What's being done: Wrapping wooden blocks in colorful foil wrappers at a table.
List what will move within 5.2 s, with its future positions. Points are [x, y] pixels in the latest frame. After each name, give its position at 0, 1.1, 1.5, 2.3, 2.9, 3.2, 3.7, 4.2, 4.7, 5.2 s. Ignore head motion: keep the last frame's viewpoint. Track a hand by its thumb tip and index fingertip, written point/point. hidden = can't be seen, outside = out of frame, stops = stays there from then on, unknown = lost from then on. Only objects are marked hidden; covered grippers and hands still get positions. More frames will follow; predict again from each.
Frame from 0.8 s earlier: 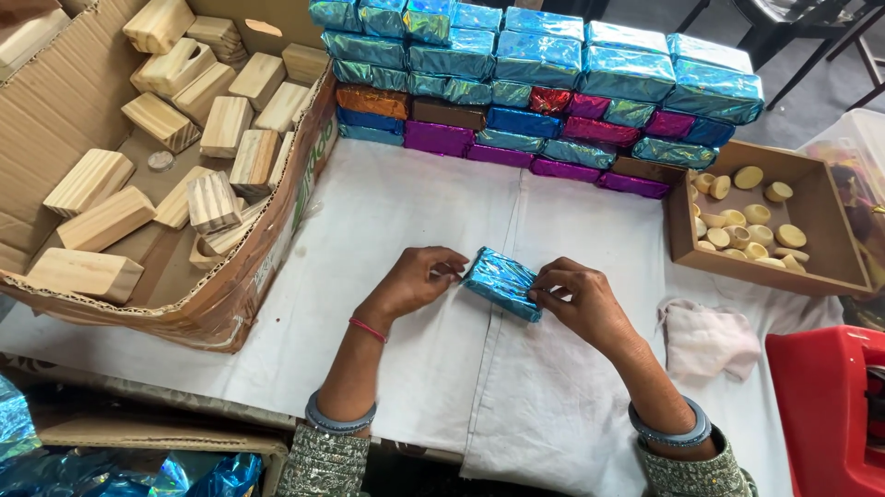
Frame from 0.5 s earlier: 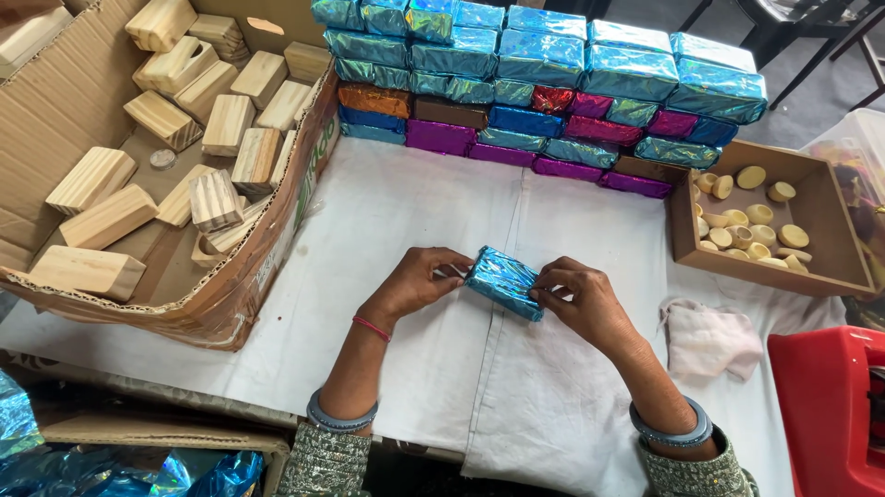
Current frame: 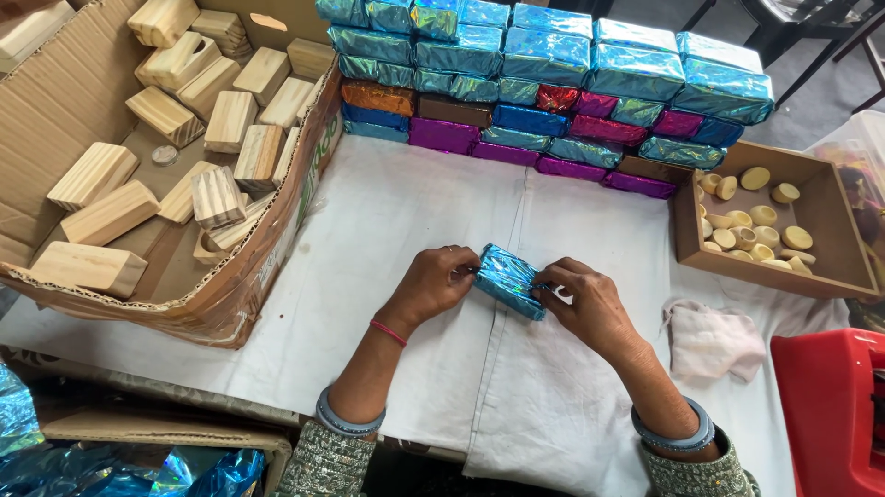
left hand: [474, 277]/[478, 266] [465, 277]/[478, 269] [468, 276]/[472, 272] [491, 249]/[503, 224] [517, 273]/[523, 244] [526, 280]/[524, 244] [535, 290]/[523, 244] [542, 308]/[521, 245] [538, 320]/[512, 247] [532, 311]/[513, 248]
right hand: [536, 292]/[537, 284] [538, 293]/[536, 288] [537, 296]/[535, 289] [540, 302]/[537, 294] [541, 281]/[545, 269] [545, 284]/[549, 262] [541, 287]/[542, 281] stops

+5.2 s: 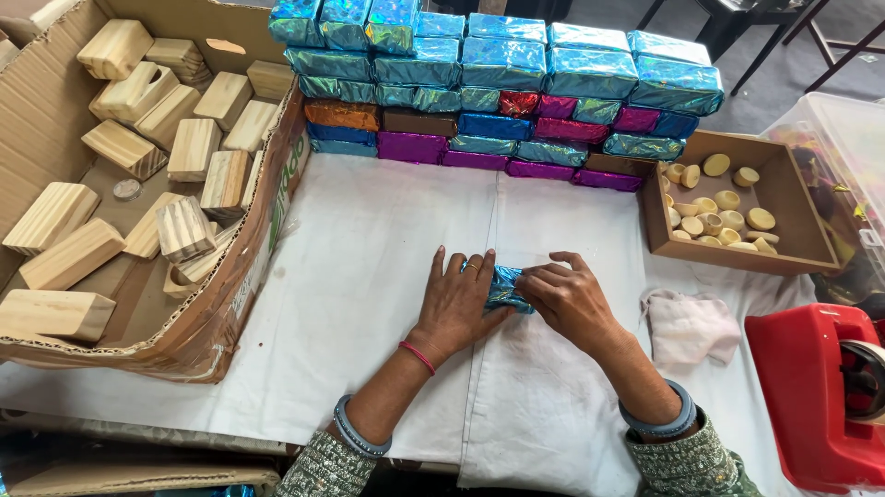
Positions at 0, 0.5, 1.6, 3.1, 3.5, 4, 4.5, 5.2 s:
blue foil-wrapped block: [499, 287] [500, 287] [491, 287] [494, 285] [509, 289] [513, 285] [516, 288] [520, 291]
left hand: [513, 316]/[489, 254] [505, 294]/[493, 247] [448, 258]/[451, 229] [470, 267]/[468, 266] [510, 295]/[515, 264] [512, 295]/[516, 262] [517, 292]/[524, 264] [522, 294]/[530, 261]
right hand: [520, 294]/[520, 283] [526, 293]/[517, 285] [526, 305]/[514, 290] [530, 306]/[520, 294] [532, 306]/[520, 294] [528, 298]/[524, 285] [552, 280]/[547, 269] [555, 284]/[561, 272]

